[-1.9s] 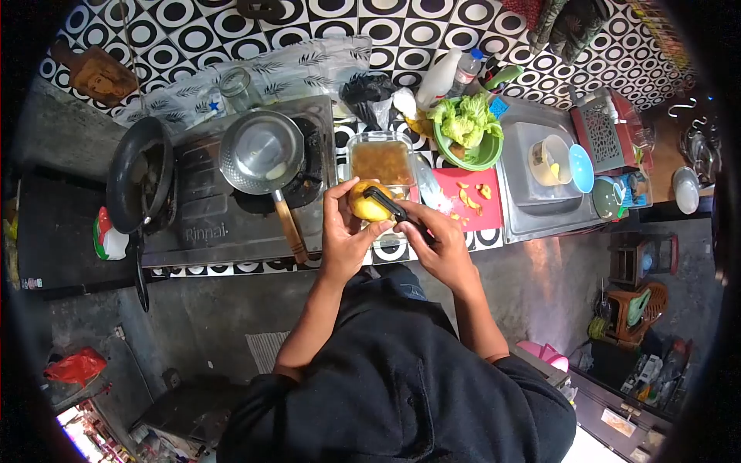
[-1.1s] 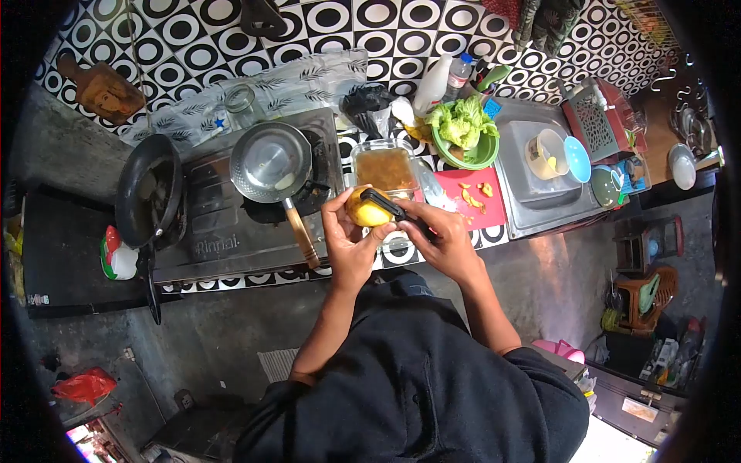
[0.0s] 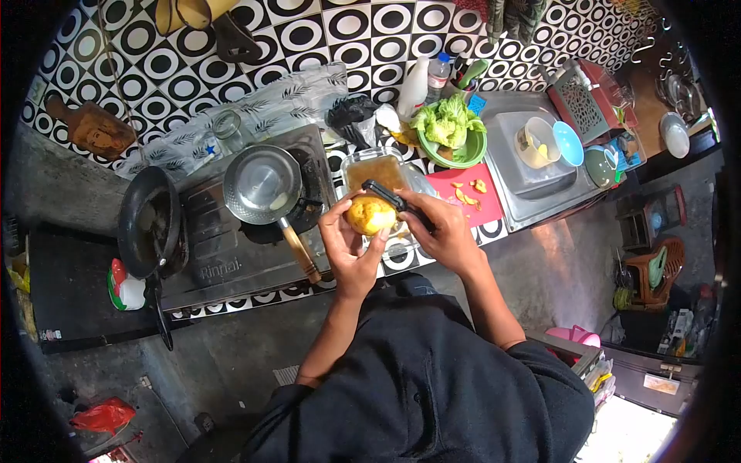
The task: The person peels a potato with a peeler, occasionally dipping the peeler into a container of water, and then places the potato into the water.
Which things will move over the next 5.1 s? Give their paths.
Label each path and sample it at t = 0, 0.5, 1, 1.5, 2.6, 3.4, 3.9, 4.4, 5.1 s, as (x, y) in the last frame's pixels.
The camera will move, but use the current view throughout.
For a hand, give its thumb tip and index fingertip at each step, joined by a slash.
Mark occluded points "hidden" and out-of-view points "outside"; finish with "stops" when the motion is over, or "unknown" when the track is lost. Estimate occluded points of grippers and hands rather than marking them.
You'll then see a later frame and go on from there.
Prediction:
yellow potato: (370, 215) (369, 206) (360, 218) (364, 224) (417, 187) (427, 191) (423, 191) (411, 196) (397, 206)
black vegetable peeler: (398, 204) (414, 200) (392, 185) (381, 182) (438, 187) (449, 187) (448, 186) (435, 179) (426, 191)
left hand: (385, 229)/(349, 200) (353, 207)/(364, 194) (347, 210)/(356, 210) (351, 218)/(355, 217) (429, 194)/(402, 167) (440, 200)/(414, 168) (436, 198)/(408, 171) (431, 206)/(402, 179) (412, 221)/(389, 186)
right hand: (404, 218)/(401, 193) (416, 216)/(414, 195) (396, 190)/(394, 181) (388, 186)/(382, 177) (447, 195)/(441, 178) (457, 194)/(450, 179) (457, 196)/(450, 179) (442, 189)/(436, 179) (435, 203)/(429, 189)

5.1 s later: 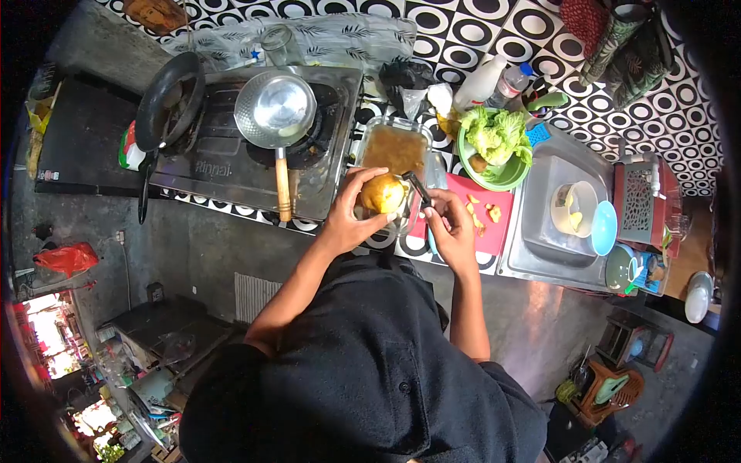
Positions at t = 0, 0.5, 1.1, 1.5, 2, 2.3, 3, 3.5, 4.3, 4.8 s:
yellow potato: (382, 194) (334, 183) (354, 179) (379, 193) (386, 202) (384, 204) (391, 214) (400, 215) (384, 202) (354, 193)
black vegetable peeler: (423, 194) (362, 188) (382, 188) (407, 194) (413, 202) (413, 204) (421, 211) (429, 210) (418, 199) (388, 186)
left hand: (390, 217)/(384, 170) (342, 208)/(335, 157) (360, 194)/(358, 150) (391, 203)/(383, 162) (394, 211)/(395, 172) (392, 213)/(392, 173) (402, 223)/(395, 183) (413, 228)/(401, 183) (404, 220)/(379, 177) (376, 207)/(341, 173)
right hand: (425, 211)/(427, 194) (367, 201)/(368, 182) (387, 200)/(388, 179) (413, 206)/(412, 187) (420, 213)/(418, 194) (419, 216)/(418, 196) (426, 222)/(428, 203) (433, 222)/(438, 203) (422, 211)/(426, 192) (391, 197)/(395, 179)

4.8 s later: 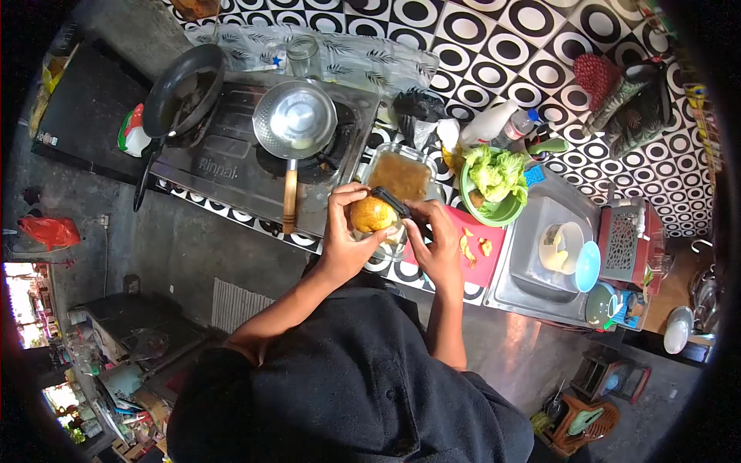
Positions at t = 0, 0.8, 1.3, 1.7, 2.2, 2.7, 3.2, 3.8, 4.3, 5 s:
yellow potato: (372, 214) (296, 196) (263, 189) (261, 182) (274, 182) (299, 192) (334, 206) (390, 218) (373, 214) (292, 196)
black vegetable peeler: (404, 212) (336, 188) (389, 185) (390, 179) (393, 180) (397, 180) (406, 174) (416, 218) (401, 212) (331, 193)
left hand: (389, 230)/(364, 193) (314, 215)/(290, 170) (277, 207)/(265, 165) (274, 199)/(266, 159) (288, 197)/(276, 157) (316, 206)/(298, 168) (327, 206)/(334, 183) (377, 210)/(383, 186) (373, 208)/(372, 189) (286, 191)/(292, 171)
right hand: (405, 222)/(412, 205) (337, 202)/(341, 185) (392, 188)/(394, 182) (392, 183)/(394, 180) (394, 183)/(395, 180) (399, 184)/(399, 180) (409, 183)/(408, 177) (420, 229)/(422, 212) (406, 222)/(409, 206) (334, 208)/(337, 189)

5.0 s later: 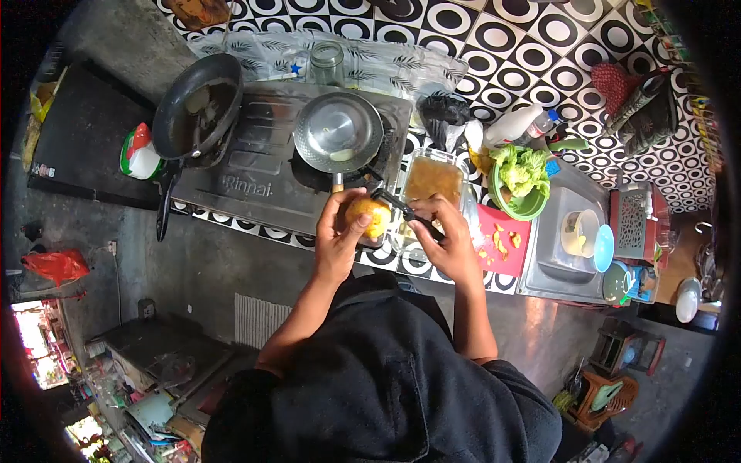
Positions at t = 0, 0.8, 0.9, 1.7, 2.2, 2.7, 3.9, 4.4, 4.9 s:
yellow potato: (368, 216) (300, 220) (301, 219) (376, 213) (429, 215) (432, 215) (332, 204) (337, 208) (404, 215)
black vegetable peeler: (408, 211) (342, 220) (338, 223) (406, 219) (453, 218) (457, 212) (368, 207) (373, 212) (432, 218)
left hand: (366, 213)/(362, 190) (292, 223)/(309, 194) (293, 224)/(310, 193) (367, 218)/(378, 184) (420, 221)/(425, 186) (428, 224)/(425, 186) (323, 214)/(333, 174) (330, 223)/(336, 177) (401, 233)/(401, 181)
right hand: (411, 225)/(414, 206) (345, 235)/(348, 216) (340, 237)/(343, 218) (407, 232)/(413, 214) (453, 229)/(462, 212) (455, 225)/(464, 207) (367, 221)/(377, 201) (370, 227)/(380, 209) (426, 232)/(439, 215)

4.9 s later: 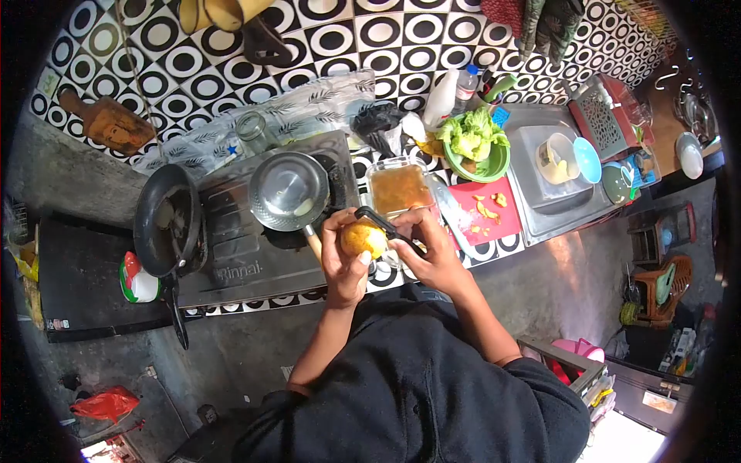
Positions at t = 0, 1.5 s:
left hand: (366, 256)/(347, 211) (384, 245)/(362, 211)
right hand: (391, 244)/(395, 223) (401, 227)/(400, 210)

